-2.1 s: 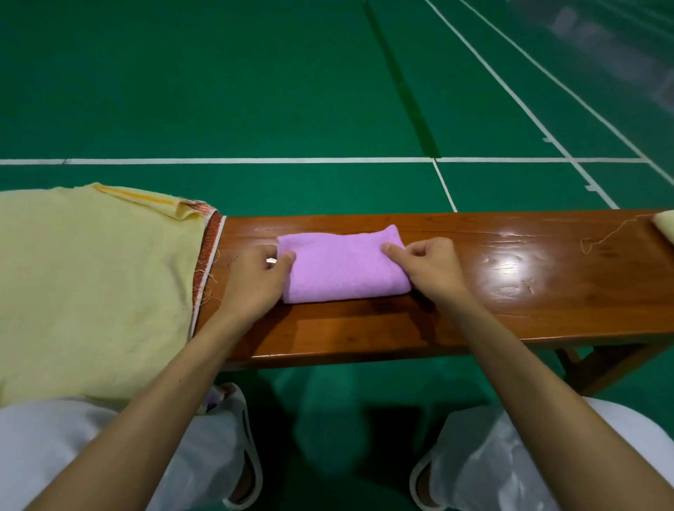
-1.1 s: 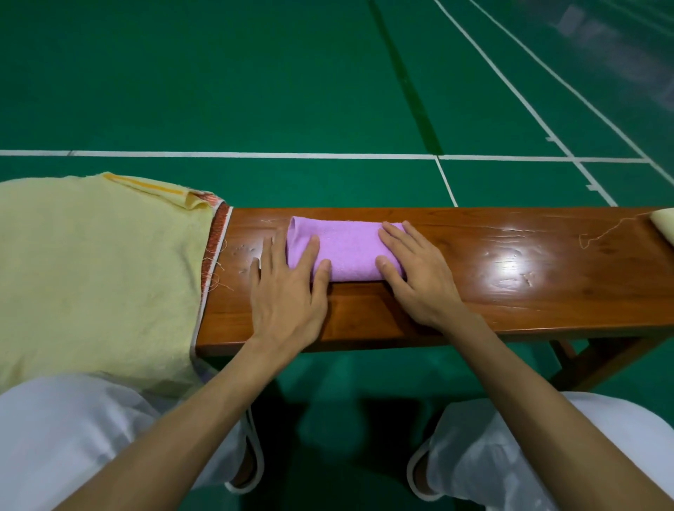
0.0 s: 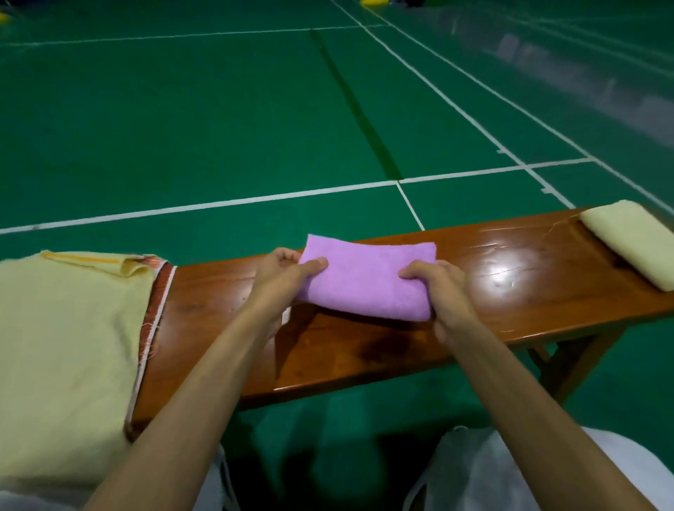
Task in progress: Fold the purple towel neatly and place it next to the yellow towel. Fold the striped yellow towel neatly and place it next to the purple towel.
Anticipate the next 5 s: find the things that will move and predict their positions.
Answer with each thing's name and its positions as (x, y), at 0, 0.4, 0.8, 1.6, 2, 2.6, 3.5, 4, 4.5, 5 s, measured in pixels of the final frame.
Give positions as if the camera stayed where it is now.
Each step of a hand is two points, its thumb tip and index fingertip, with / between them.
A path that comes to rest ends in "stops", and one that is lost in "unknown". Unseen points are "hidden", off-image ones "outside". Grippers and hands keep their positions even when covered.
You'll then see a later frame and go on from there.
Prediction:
purple towel: (366, 278) (503, 256) (574, 258) (578, 246) stops
striped yellow towel: (65, 363) (65, 363) (65, 363) (65, 363) (65, 363) (65, 363) (145, 360) (314, 334) (284, 337) (284, 337)
left hand: (324, 262)/(307, 264) (472, 220)/(458, 218) (550, 241)/(535, 217) (577, 256)/(557, 218) (349, 277)/(330, 245) outside (54, 320)/(58, 325) (220, 296)/(211, 293) (236, 323)/(223, 279) (245, 332)/(227, 285)
right hand: (395, 274)/(402, 275) (546, 253)/(551, 253) (603, 274)/(625, 277) (631, 243)/(627, 228) (375, 283)/(384, 245) (62, 355)/(91, 324) (278, 265)/(280, 265) (382, 273)/(389, 258) (408, 258)/(416, 233) (348, 305)/(356, 270)

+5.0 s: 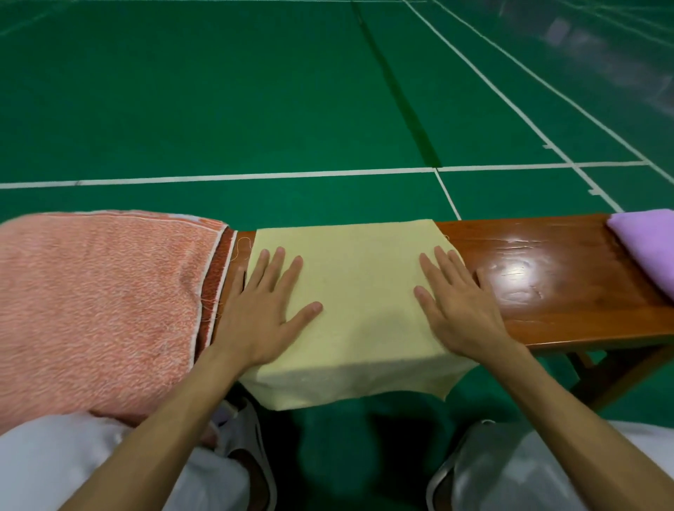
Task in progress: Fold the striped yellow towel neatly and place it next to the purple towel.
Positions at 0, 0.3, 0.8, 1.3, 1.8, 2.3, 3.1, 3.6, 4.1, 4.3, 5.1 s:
striped yellow towel: (353, 311) (353, 311) (369, 312) (373, 313) (374, 306) (370, 139) (367, 318) (362, 305) (362, 305) (362, 305) (377, 307)
left hand: (317, 301)/(297, 253) (289, 277)/(266, 267) (269, 270)/(268, 291) (260, 293)/(263, 277) (250, 257)/(252, 257) (223, 128)/(222, 115) (270, 372)/(271, 371) (331, 292)/(313, 250) (309, 288)/(291, 252) (280, 276)/(261, 267) (283, 292)/(290, 259)
right hand: (417, 286)/(424, 252) (456, 274)/(464, 263) (468, 249)/(476, 265) (483, 288)/(474, 267) (495, 247)/(496, 251) (525, 127)/(535, 120) (497, 372)/(493, 367) (374, 290)/(383, 244) (421, 276)/(437, 245) (445, 272)/(465, 257) (474, 278)/(461, 241)

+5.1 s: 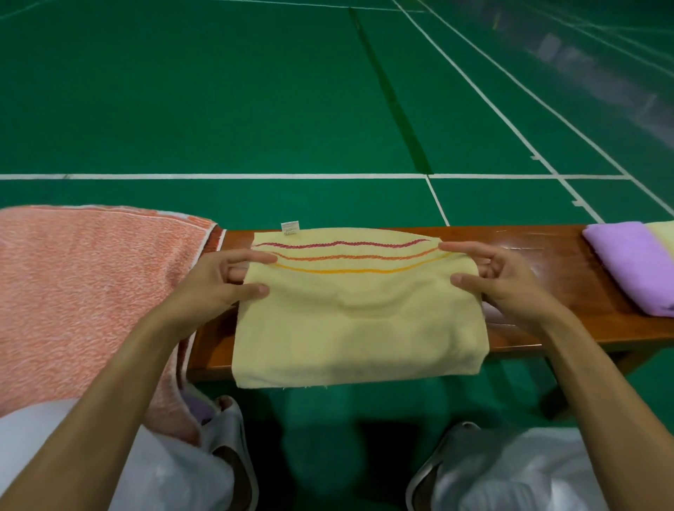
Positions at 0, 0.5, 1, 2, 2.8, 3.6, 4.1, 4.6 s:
striped yellow towel: (358, 308) (360, 314) (356, 218) (351, 285) (376, 290) (342, 301) (332, 292) (334, 295)
left hand: (268, 290)/(276, 259) (247, 266)/(246, 260) (237, 256)/(239, 237) (305, 288)/(289, 251) (338, 295)/(330, 261) (314, 259)/(328, 261) (303, 243)/(306, 225) (311, 268)/(296, 236)
right hand: (452, 282)/(442, 246) (476, 263)/(469, 258) (485, 230)/(482, 207) (410, 278)/(409, 248) (460, 259)/(456, 257) (367, 237)/(382, 228) (375, 267)/(390, 287) (365, 263)/(390, 255)

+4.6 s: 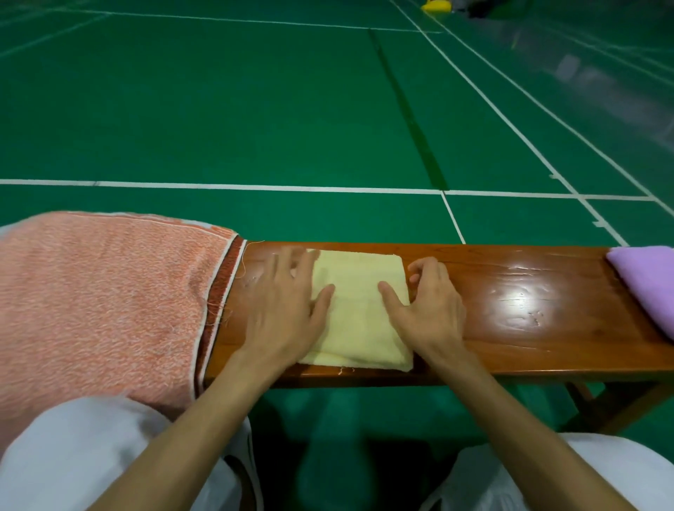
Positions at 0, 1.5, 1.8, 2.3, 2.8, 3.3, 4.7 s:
striped yellow towel: (353, 310) (357, 324) (357, 301) (356, 302) (367, 295) (367, 295) (607, 292)
left hand: (331, 282)/(317, 250) (316, 356)/(336, 335) (315, 287)/(312, 288) (333, 279)/(301, 266) (361, 306)/(361, 274) (343, 284)/(305, 304) (628, 270)/(590, 232)
right hand: (383, 279)/(409, 272) (401, 365)/(388, 335) (400, 288)/(397, 299) (396, 282)/(406, 302) (382, 295)/(381, 271) (423, 275)/(442, 296) outside

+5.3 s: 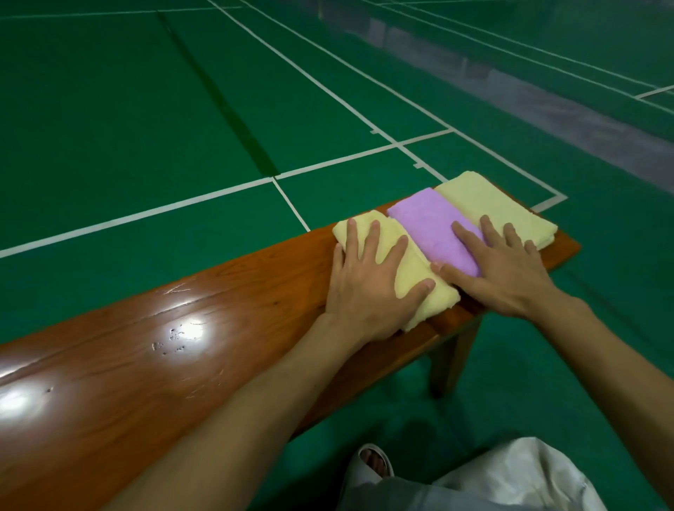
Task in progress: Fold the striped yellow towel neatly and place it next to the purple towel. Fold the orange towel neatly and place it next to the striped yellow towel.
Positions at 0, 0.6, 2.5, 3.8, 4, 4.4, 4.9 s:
orange patterned towel: hidden hidden outside (11, 502) (11, 502) outside outside
left hand: (428, 279)/(401, 234) (308, 298)/(285, 230) unknown
right hand: (440, 262)/(456, 220) (310, 280)/(333, 227) outside (118, 373)/(157, 330) (156, 367)/(194, 357) (111, 366)/(119, 339) (153, 390)/(132, 358)

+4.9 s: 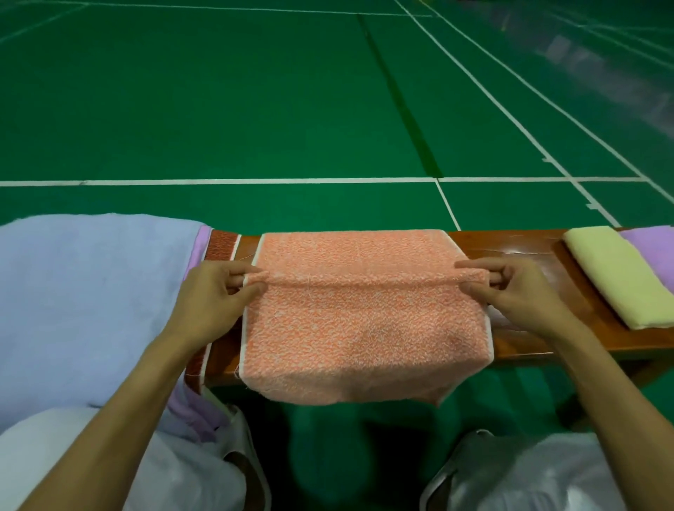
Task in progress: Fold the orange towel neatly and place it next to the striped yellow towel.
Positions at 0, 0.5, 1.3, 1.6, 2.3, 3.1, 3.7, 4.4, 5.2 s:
orange patterned towel: (363, 316) (375, 305) (359, 293) (365, 321) (364, 313) (367, 313) (370, 311) (369, 238) (365, 292)
left hand: (264, 285)/(266, 271) (261, 231)/(268, 235) (255, 333)/(255, 348) (263, 379)/(266, 378) (324, 291)/(306, 252) (282, 279)/(251, 281) (275, 286)/(283, 250) (243, 213)/(252, 208) (353, 288)/(346, 253)
right hand: (466, 288)/(456, 266) (471, 224)/(456, 226) (484, 332)/(468, 330) (491, 371)/(482, 375) (383, 291)/(384, 256) (443, 268)/(461, 276) (463, 284)/(454, 246) (500, 204)/(495, 187) (375, 283)/(377, 248)

